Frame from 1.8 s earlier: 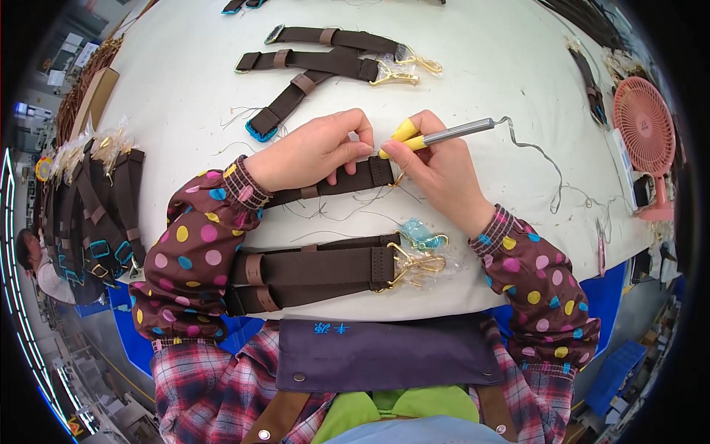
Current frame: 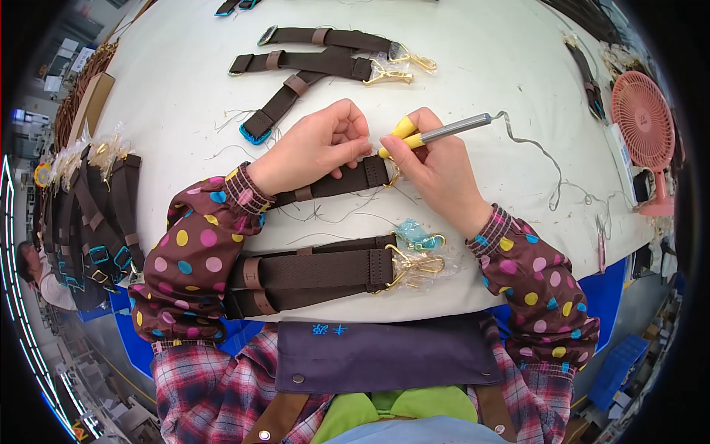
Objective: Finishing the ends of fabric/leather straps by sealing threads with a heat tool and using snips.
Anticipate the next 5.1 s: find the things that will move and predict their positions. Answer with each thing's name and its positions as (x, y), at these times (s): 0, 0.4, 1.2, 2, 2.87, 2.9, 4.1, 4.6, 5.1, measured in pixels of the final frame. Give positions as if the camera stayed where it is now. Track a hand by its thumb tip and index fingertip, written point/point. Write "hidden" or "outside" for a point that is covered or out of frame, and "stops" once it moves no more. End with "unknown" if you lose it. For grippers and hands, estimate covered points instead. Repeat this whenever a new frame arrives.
yellow and gray corded heat pen: (437, 133) (441, 135) (440, 261) (431, 106) (431, 151) (433, 151) (447, 132) (442, 135) (453, 126)
brown strap with gold clasp: (324, 184) (323, 183) (311, 264) (322, 228) stops
brown strap with gold clasp: (313, 62) (313, 62) (313, 62) (329, 100) (275, 159) (276, 158) (255, 167) (254, 165) (343, 154)
left hand: (370, 146)/(360, 139) (355, 135)/(347, 123) (320, 255)/(314, 241) (294, 108)/(307, 98) (378, 168)/(375, 141) (380, 168)/(376, 144) (364, 134)/(356, 137) (365, 134)/(357, 137) (345, 138)/(339, 129)
right hand: (383, 141)/(403, 138) (384, 141)/(401, 136) (413, 271)/(409, 250) (402, 101)/(404, 77) (409, 150)/(410, 133) (410, 151)/(411, 133) (384, 143)/(408, 140) (382, 146)/(405, 139) (386, 134)/(408, 131)

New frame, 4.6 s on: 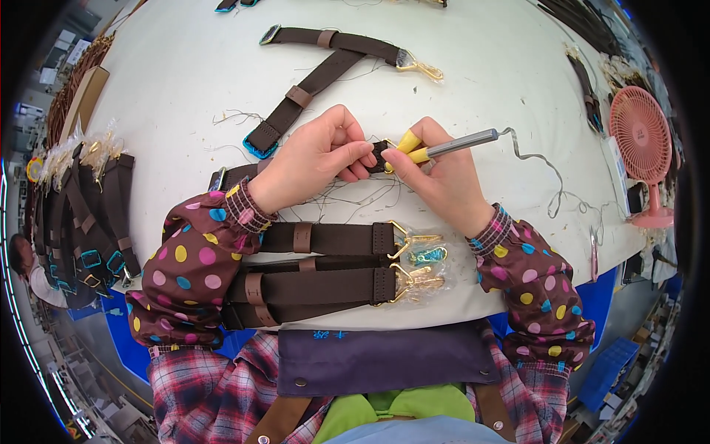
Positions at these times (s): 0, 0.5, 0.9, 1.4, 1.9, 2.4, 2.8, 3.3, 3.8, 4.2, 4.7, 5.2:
yellow and gray corded heat pen: (445, 148) (457, 139) (444, 139) (442, 140) (446, 124) (442, 124) (447, 122) (439, 124) (438, 124) (428, 168) (438, 181) (448, 153)
brown strap with gold clasp: (253, 171) (344, 163) (349, 156) (341, 167) (334, 166) (335, 165) (335, 167) (334, 167) (336, 168) (335, 168) (323, 178) (344, 184)
left hand: (367, 143)/(358, 145) (347, 146)/(341, 136) (353, 172)/(354, 159) (361, 162)/(358, 151) (365, 129)/(356, 130) (366, 127)/(356, 128) (360, 145)/(352, 131) (364, 136)/(351, 133) (364, 133)/(351, 130) (349, 151)/(339, 140) (293, 191)/(314, 176) (357, 192)/(353, 175)
right hand: (385, 156)/(408, 149) (390, 145)/(412, 141) (384, 149)/(406, 149) (382, 149)/(405, 148) (386, 129)/(409, 127) (384, 129)/(406, 127) (384, 125)/(406, 124) (380, 130)/(401, 129) (380, 130)/(403, 129) (400, 160)/(406, 138) (414, 171)/(413, 156) (392, 162)/(392, 147)

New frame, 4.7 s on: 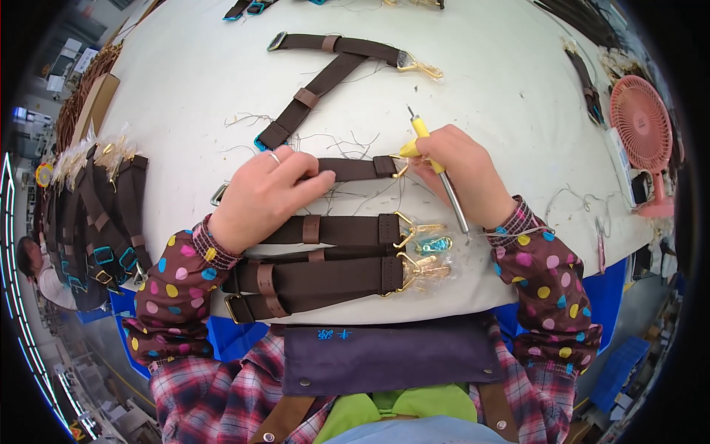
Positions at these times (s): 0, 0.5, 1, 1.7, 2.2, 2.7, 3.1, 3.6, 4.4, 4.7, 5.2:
yellow and gray corded heat pen: (442, 174) (449, 146) (443, 144) (449, 141) (448, 139) (445, 141) (443, 140) (443, 130) (447, 130) (471, 125) (447, 129)
brown strap with gold clasp: (331, 170) (350, 173) (342, 174) (363, 173) (335, 187) stops
left hand: (302, 188)/(323, 173) (364, 189)/(360, 171) (364, 179)/(354, 174) (353, 218)/(352, 201) (375, 178)/(373, 167) (381, 174)/(374, 166) (379, 172)/(374, 163) (375, 152)/(365, 152) (378, 150)/(368, 151) (394, 159)/(382, 146) (378, 147)/(366, 149)
right hand: (419, 166)/(417, 151) (396, 157)/(396, 143) (388, 160)/(407, 158) (393, 154)/(411, 154) (395, 153)/(412, 157) (393, 155)/(413, 157) (391, 155)/(413, 157) (386, 141)/(407, 140) (391, 137)/(411, 138) (414, 123)/(430, 129) (394, 138)/(414, 139)

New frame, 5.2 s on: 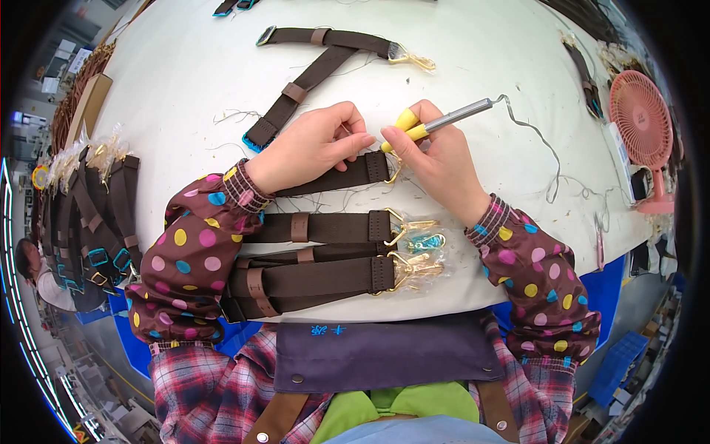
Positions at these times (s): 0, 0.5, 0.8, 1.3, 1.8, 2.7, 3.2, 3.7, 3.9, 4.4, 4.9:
yellow and gray corded heat pen: (439, 122) (437, 122) (442, 173) (442, 258) (455, 77) (431, 150) (430, 150) (429, 149) (436, 148) (455, 147) (459, 127)
brown strap with gold clasp: (326, 180) (326, 181) (326, 172) (315, 244) stops
brown strap with gold clasp: (337, 38) (337, 38) (337, 38) (337, 38) (348, 38) (361, 155) (371, 152) (372, 152) (374, 151) (377, 156) (365, 152)
left hand: (369, 140)/(357, 142) (367, 140)/(354, 140) (316, 169)/(303, 149) (298, 233)/(278, 214) (298, 44)/(321, 23) (357, 179)/(366, 150) (379, 174)/(374, 135) (376, 174)/(375, 133) (376, 174)/(372, 133) (378, 175)/(387, 157) (378, 158)/(368, 151)
right hand: (384, 131)/(406, 132) (384, 131)/(403, 132) (406, 157)/(409, 141) (409, 250)/(411, 230) (427, 68)/(431, 57) (409, 147)/(413, 131) (410, 145)/(421, 128) (410, 145)/(420, 126) (410, 141)/(421, 125) (432, 134)/(442, 117) (407, 138)/(413, 133)

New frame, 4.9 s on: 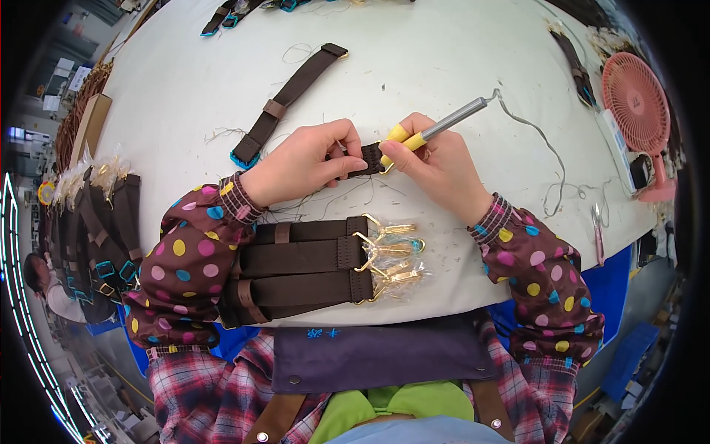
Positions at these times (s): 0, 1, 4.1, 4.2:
brown strap with gold clasp: (344, 162) (347, 165) (263, 180) (263, 180)

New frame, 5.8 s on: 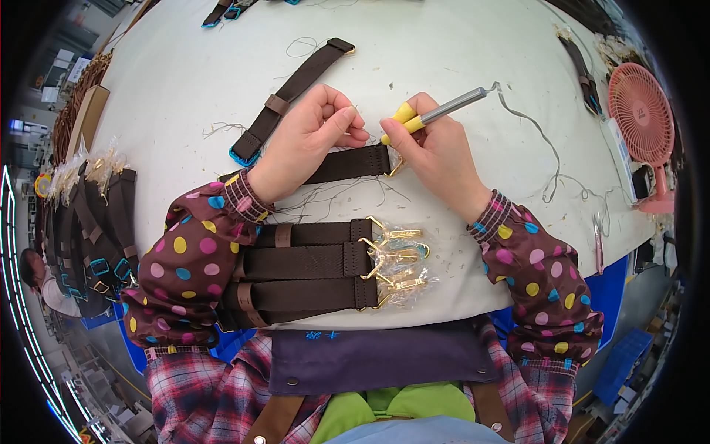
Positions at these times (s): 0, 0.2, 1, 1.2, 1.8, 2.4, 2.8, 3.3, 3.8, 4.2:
yellow and gray corded heat pen: (436, 114) (435, 113) (431, 115) (430, 116) (440, 123) (427, 175) (444, 152) (430, 140) (425, 143) (434, 139)
brown strap with gold clasp: hidden (330, 166) (332, 169) (332, 169) (322, 169) (313, 173) (331, 175) (322, 174) (323, 174) (353, 171)
right hand: (383, 124)/(403, 126) (382, 124)/(404, 127) (375, 128)/(398, 128) (376, 128)/(398, 128) (382, 127)/(393, 124) (409, 167)/(401, 153) (391, 144)/(391, 136) (374, 153)/(393, 152) (371, 158)/(391, 156) (378, 151)/(395, 150)

